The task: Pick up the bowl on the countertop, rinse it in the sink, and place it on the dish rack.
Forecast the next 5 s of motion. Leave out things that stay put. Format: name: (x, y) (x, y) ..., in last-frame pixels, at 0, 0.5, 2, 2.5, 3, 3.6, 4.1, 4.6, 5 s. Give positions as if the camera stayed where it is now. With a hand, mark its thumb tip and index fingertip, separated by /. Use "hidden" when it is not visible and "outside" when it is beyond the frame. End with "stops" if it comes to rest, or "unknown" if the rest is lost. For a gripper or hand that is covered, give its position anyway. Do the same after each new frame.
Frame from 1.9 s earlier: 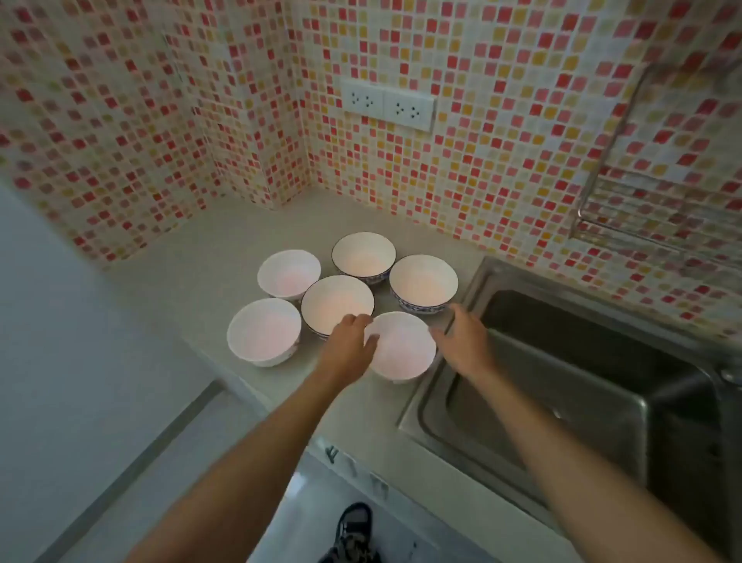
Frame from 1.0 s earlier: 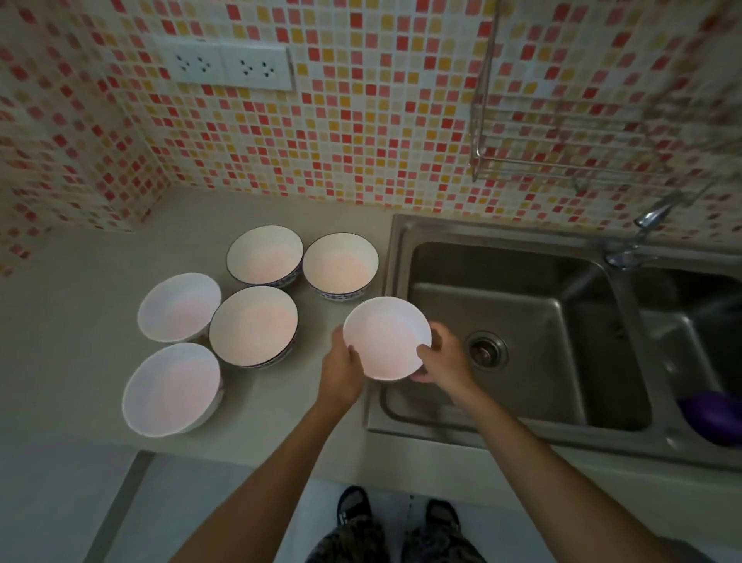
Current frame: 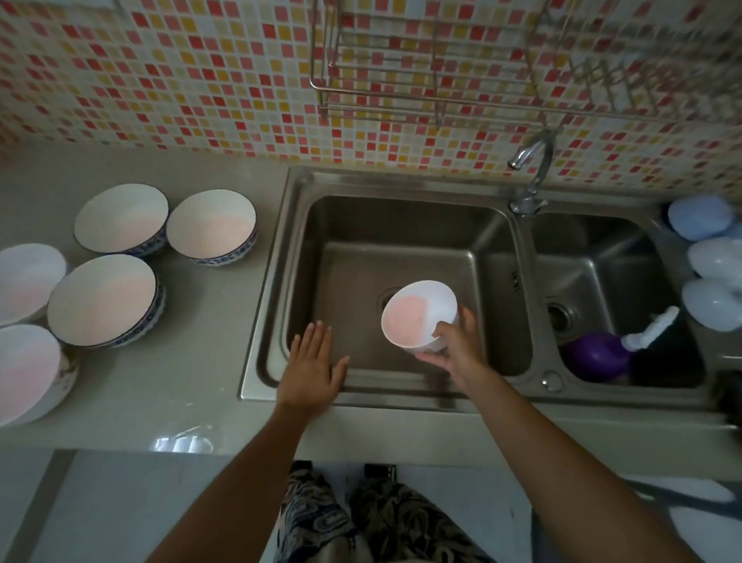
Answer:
white bowl with cartoon print: (420, 316) (437, 309) (448, 281) (505, 216) (582, 29) (484, 31) (487, 45) (488, 50) (505, 51)
left hand: (347, 356)/(327, 328) (345, 358)/(327, 325) (379, 282)/(356, 242) (453, 105)/(445, 42) (435, 122)/(419, 67) stops
right hand: (433, 334)/(449, 306) (433, 326)/(462, 293) (470, 283)/(484, 275) (567, 214)/(543, 217) (658, 25)/(639, 35) (491, 73)/outside (484, 98)/(503, 12) (484, 63)/(503, 19) (489, 68)/(513, 39)

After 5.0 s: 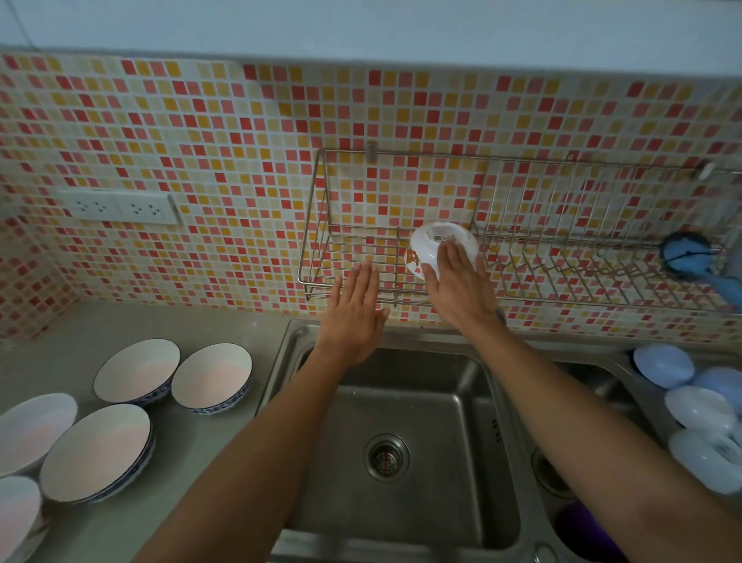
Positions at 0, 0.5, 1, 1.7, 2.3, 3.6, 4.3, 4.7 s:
white bowl with cartoon print: (19, 519) (19, 519) (19, 519) (37, 527) (97, 555) (417, 474) (418, 456) (401, 465)
left hand: (389, 306)/(374, 266) (305, 327)/(285, 285) (28, 467)/outside outside outside (326, 542)/(314, 500) stops
right hand: (427, 267)/(445, 246) (375, 291)/(381, 270) (90, 431)/(119, 393) (24, 538)/(25, 559) outside (416, 499)/(429, 485) (402, 500)/(433, 464) (425, 506)/(414, 455)

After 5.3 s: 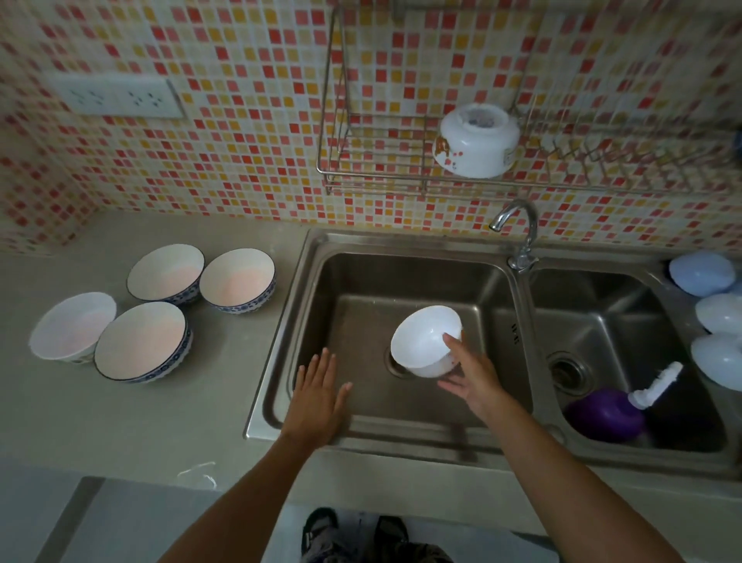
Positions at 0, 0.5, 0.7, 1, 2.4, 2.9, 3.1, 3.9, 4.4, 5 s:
white bowl with cartoon print: (427, 341) (428, 255) (432, 193) (414, 120) (380, 135) stops
left hand: (349, 382)/(332, 351) (361, 198)/(348, 150) (355, 200)/(341, 151) (354, 199)/(340, 150) (354, 198)/(341, 151) (396, 151)/(388, 113) (396, 155)/(385, 117) (319, 187)/(302, 134) (115, 301)/(92, 268) (36, 334)/(13, 326)
right hand: (442, 340)/(448, 342) (465, 244)/(453, 247) (476, 176)/(457, 185) (435, 91)/(456, 94) (381, 155)/(395, 124) (450, 143)/(473, 119) (448, 147)/(474, 119) (383, 173)/(399, 134) (185, 284)/(185, 256) (88, 307)/(108, 308)

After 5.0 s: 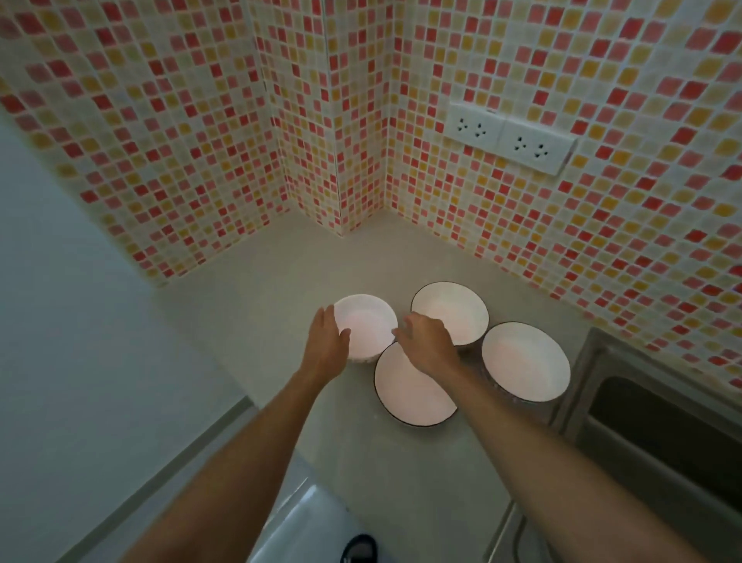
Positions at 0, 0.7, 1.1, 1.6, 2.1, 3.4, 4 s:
white bowl with cartoon print: (365, 326) (365, 310) (466, 338) (704, 515) outside outside outside
left hand: (345, 330)/(328, 309) (324, 312)/(325, 299) (418, 327)/(423, 313) (681, 483)/(657, 459) outside outside/(584, 561) outside
right hand: (395, 330)/(406, 336) (401, 323)/(400, 316) (501, 361)/(505, 339) outside/(738, 523) outside outside outside

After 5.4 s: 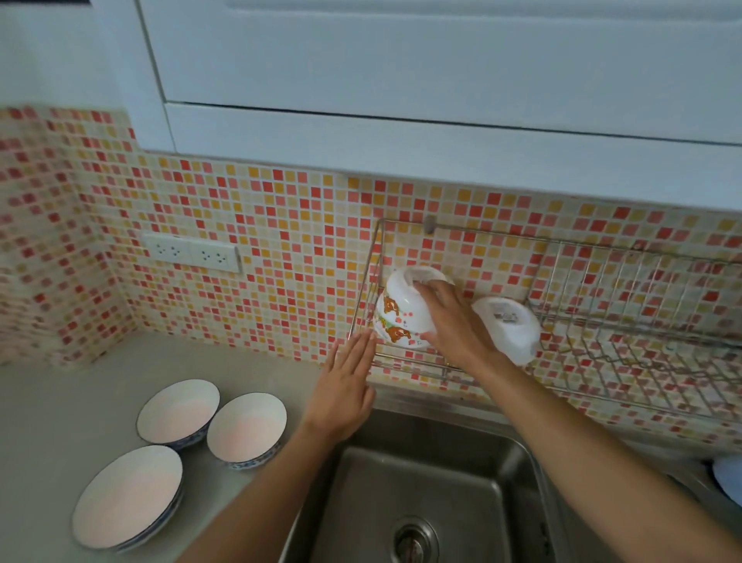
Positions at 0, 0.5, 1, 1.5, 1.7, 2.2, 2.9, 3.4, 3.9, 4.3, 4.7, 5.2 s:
blue-patterned bowl with dark rim: (128, 498) (128, 498) (128, 498) (128, 498) (128, 498) (128, 498) (128, 498) (131, 496) (150, 494) (247, 498) (375, 529) outside
left hand: (377, 377)/(375, 334) (379, 374)/(376, 334) (413, 320)/(405, 288) (411, 322)/(409, 290) (413, 323)/(409, 291) (396, 365)/(380, 320) (118, 463)/(83, 439) (85, 501)/(69, 489) (91, 507)/(103, 487) (199, 491)/(212, 469) (313, 517)/(313, 495) outside
right hand: (424, 335)/(419, 280) (423, 343)/(414, 295) (427, 331)/(442, 299) (469, 340)/(501, 312) (470, 340)/(505, 316) (459, 344)/(486, 314) (201, 476)/(217, 431) (146, 500)/(172, 493) (178, 514)/(194, 486) (265, 536)/(276, 494) outside/(396, 536) outside

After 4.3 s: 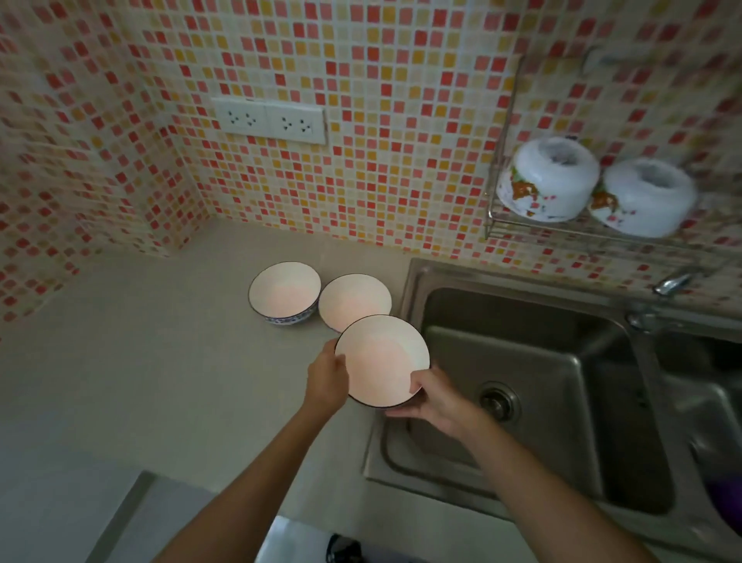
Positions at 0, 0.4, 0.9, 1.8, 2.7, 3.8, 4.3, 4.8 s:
blue-patterned bowl with dark rim: (381, 361) (502, 388) (560, 423) (552, 415) (612, 388) outside (692, 160) (656, 187)
left hand: (338, 355)/(341, 338) (448, 377)/(438, 360) (469, 445)/(439, 422) (466, 449)/(440, 417) (540, 336)/(520, 298) (618, 251)/(600, 199) (612, 250)/(600, 199) (612, 251)/(598, 200)
right hand: (408, 390)/(403, 359) (528, 418)/(519, 394) (570, 439)/(572, 428) (549, 454)/(580, 416) (644, 410)/(633, 402) outside (684, 217)/(729, 135) (672, 240)/(682, 170)

